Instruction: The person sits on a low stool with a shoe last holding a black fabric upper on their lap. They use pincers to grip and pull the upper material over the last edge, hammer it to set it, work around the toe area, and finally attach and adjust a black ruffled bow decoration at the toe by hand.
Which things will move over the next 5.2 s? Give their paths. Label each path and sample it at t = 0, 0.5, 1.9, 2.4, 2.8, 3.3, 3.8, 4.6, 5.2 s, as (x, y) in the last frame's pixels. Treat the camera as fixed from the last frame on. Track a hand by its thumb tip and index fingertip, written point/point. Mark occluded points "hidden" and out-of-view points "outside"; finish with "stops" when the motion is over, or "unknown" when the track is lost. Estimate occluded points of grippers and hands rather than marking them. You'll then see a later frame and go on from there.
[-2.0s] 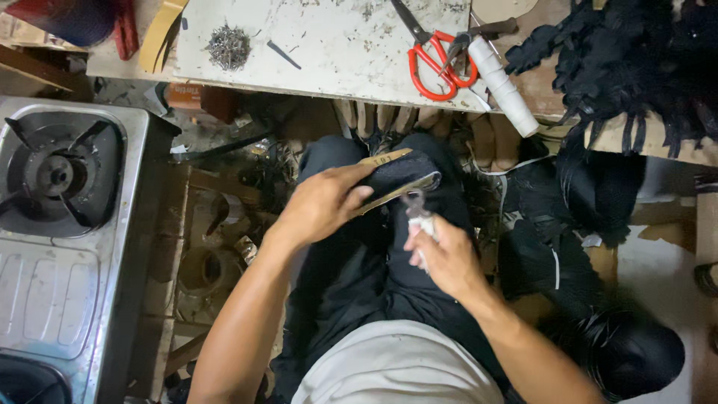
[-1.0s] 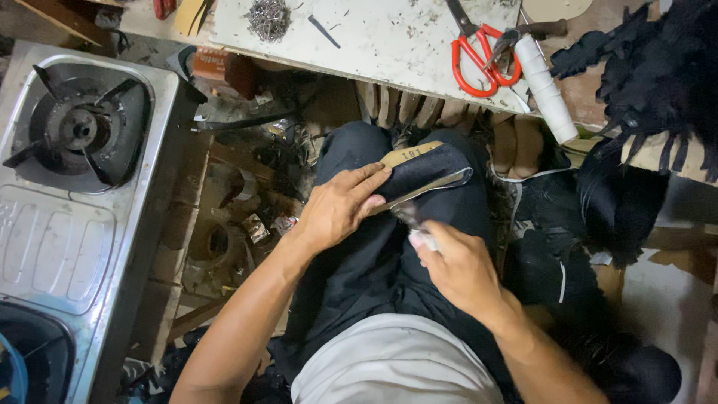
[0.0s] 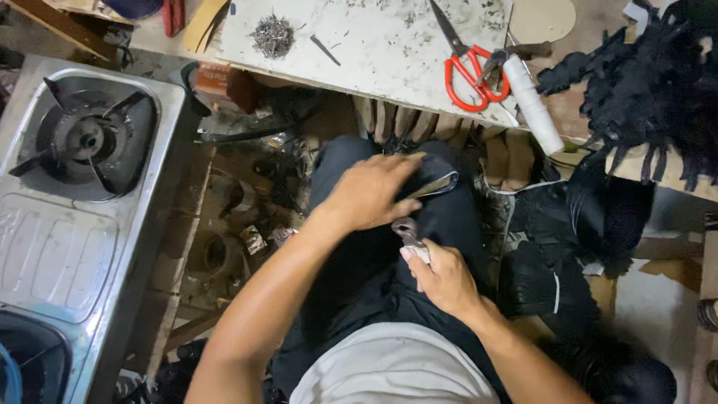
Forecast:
wooden shoe last with black upper: (415, 183) (409, 257) (406, 277) (394, 269) (403, 265) (413, 262) (414, 265) (414, 270) (411, 276)
pincers with white wrapped handles: (415, 247) (464, 273) (454, 267) (469, 281) (429, 255) (444, 243) (447, 240) (443, 252) (439, 257)
left hand: (410, 210)/(416, 161) (423, 224)/(420, 184) (396, 219)/(416, 227) (377, 203)/(399, 214) (399, 234)/(403, 191) (422, 235)/(429, 193) (428, 238)/(433, 197) (427, 232)/(434, 209) (420, 241)/(429, 214)
right hand: (407, 252)/(412, 259) (458, 278)/(444, 264) (446, 281)/(444, 291) (452, 287)/(445, 273) (431, 269)/(425, 272) (450, 259)/(446, 223) (462, 264)/(456, 222) (441, 265)/(448, 225) (439, 276)/(443, 237)

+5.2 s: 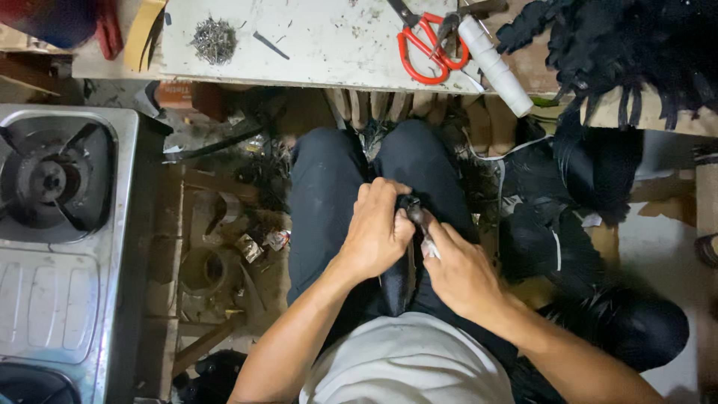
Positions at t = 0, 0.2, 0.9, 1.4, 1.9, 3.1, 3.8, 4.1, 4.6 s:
wooden shoe last with black upper: (398, 256) (402, 260) (397, 260) (395, 250) (392, 247) (361, 199) (343, 200) (348, 192) (389, 170)
pincers with white wrapped handles: (425, 232) (429, 238) (414, 244) (409, 234) (459, 270) (405, 236) (364, 246) (429, 285) (435, 279)
left hand: (402, 219)/(407, 191) (404, 224)/(411, 195) (390, 230)/(403, 201) (367, 181)/(391, 187) (367, 179)/(390, 187) (349, 226)/(348, 199) (334, 225)/(336, 201) (299, 201)/(310, 183) (361, 210)/(342, 160)
right hand: (428, 251)/(426, 211) (433, 260)/(435, 223) (415, 247)/(426, 247) (414, 246)/(421, 239) (417, 247)/(425, 250) (409, 238)/(388, 235) (370, 252)/(360, 228) (435, 290)/(418, 263) (456, 169)/(456, 147)

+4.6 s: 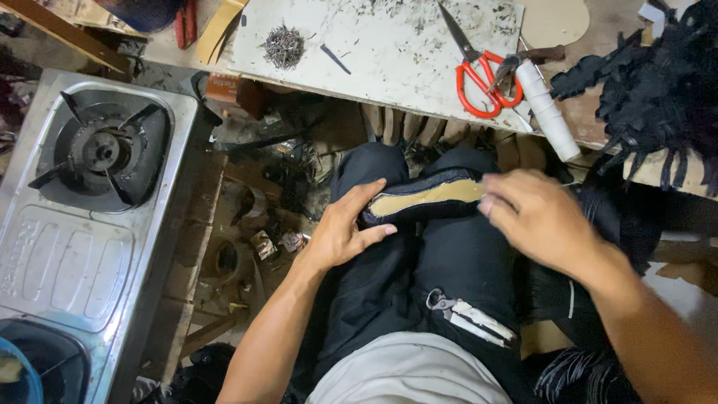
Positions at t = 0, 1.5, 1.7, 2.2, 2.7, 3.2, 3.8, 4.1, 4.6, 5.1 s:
wooden shoe last with black upper: (424, 198) (426, 201) (424, 199) (422, 196) (422, 203) (418, 207) (421, 218) (419, 220) (423, 217) (407, 204)
hammer with white wrapped handle: (541, 99) (455, 261) (428, 248) (421, 248) (444, 267) (454, 235) (529, 283) (519, 256) (494, 245) (487, 227)
left hand: (391, 232)/(380, 180) (394, 238)/(374, 191) (392, 235)/(371, 189) (387, 234)/(369, 186) (391, 234)/(369, 188) (388, 242)/(378, 190) (411, 243)/(409, 190) (408, 248)/(404, 195) (407, 245)/(404, 192) (376, 234)/(355, 188)
right hand: (491, 207)/(492, 186) (429, 273)/(425, 241) (420, 264)/(421, 239) (410, 266)/(412, 245) (415, 256)/(417, 235) (448, 257)/(455, 238) (478, 274)/(480, 271) (490, 264)/(498, 251) (478, 259)/(492, 251) (475, 253)/(484, 230)

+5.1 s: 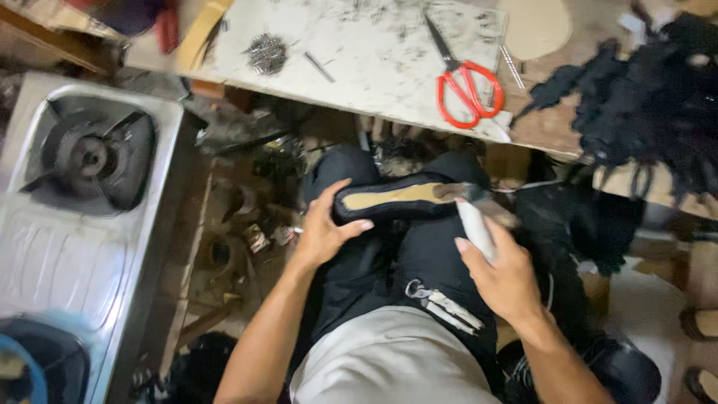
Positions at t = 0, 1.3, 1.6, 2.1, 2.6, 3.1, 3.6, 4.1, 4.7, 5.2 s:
wooden shoe last with black upper: (398, 198) (405, 206) (404, 210) (427, 270) (437, 273) (457, 271) (464, 277) (461, 284) stops
hammer with white wrapped handle: (475, 224) (564, 280) (497, 250) (540, 206) (489, 98) (493, 113) stops
black ruffled bow strip: (554, 88) (554, 88) (554, 88) (554, 88) (554, 88) (575, 109) (586, 113) (465, 229) (464, 241) (464, 246)
left hand: (367, 228)/(347, 181) (368, 234)/(347, 190) (362, 246)/(349, 200) (394, 305)/(408, 262) (414, 308)/(415, 256) (445, 330)/(434, 254) (451, 306)/(444, 250) (425, 229)/(432, 245) (424, 236)/(431, 248) (425, 240)/(426, 247)
right hand: (463, 248)/(473, 225) (516, 279)/(521, 258) (479, 266)/(489, 249) (515, 229)/(543, 195) (483, 127)/(495, 87) (531, 141)/(518, 125) (604, 124)/(604, 108) (490, 243)/(485, 234) (493, 255)/(487, 248) (491, 254)/(486, 252)

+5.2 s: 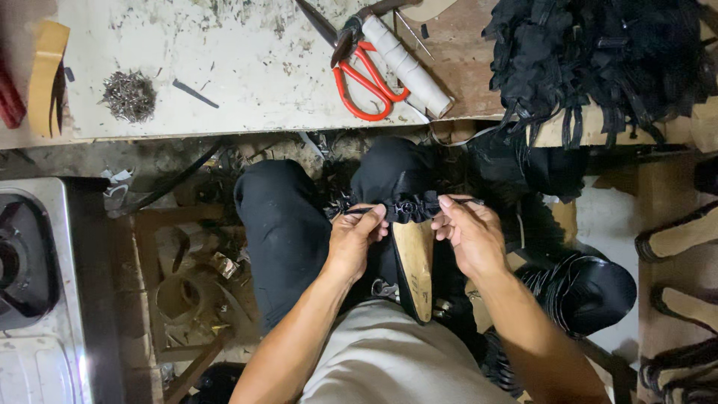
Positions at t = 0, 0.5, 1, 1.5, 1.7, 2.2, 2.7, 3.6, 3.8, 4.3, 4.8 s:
black ruffled bow strip: (411, 208) (410, 201) (412, 202) (413, 197) (415, 195) (412, 200) (412, 204) (410, 205) (410, 205) (395, 229) (427, 209)
left hand: (379, 208)/(383, 214) (380, 199)/(382, 205) (379, 201)/(382, 204) (381, 197)/(384, 204) (380, 196)/(383, 205) (381, 201)/(382, 208) (381, 204)/(383, 209) (379, 207)/(381, 211) (380, 206)/(381, 211) (372, 196)/(377, 195) (406, 222)/(414, 217)
right hand: (447, 203)/(443, 202) (447, 196)/(444, 196) (448, 197)/(446, 196) (451, 193)/(447, 190) (455, 193)/(451, 191) (448, 198)/(446, 198) (447, 202)/(447, 201) (448, 206)/(448, 204) (447, 205)/(447, 203) (438, 261)/(436, 257) (438, 223)/(438, 224)

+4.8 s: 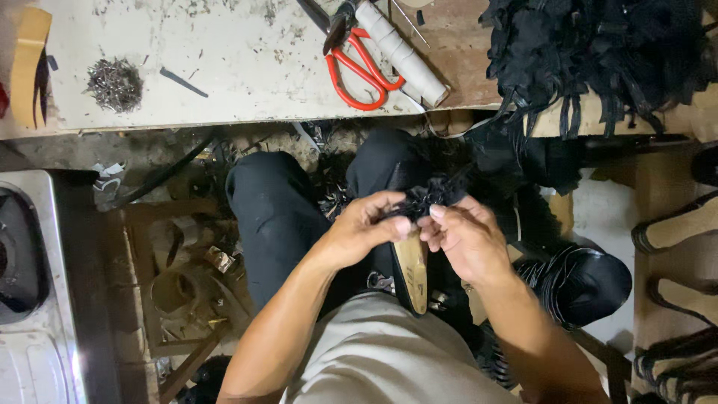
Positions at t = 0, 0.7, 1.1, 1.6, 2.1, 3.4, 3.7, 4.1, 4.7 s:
black ruffled bow strip: (424, 200) (414, 207) (418, 207) (407, 203) (403, 196) stops
left hand: (402, 214)/(410, 208) (362, 201)/(391, 207) (354, 237)/(395, 225) (378, 201)/(386, 212) (379, 195)/(383, 206) (379, 197)/(378, 200) stops
right hand: (435, 214)/(435, 215) (441, 206)/(441, 216) (446, 204)/(444, 214) (434, 203)/(436, 203) (427, 193)/(433, 199) (430, 194)/(435, 196) stops

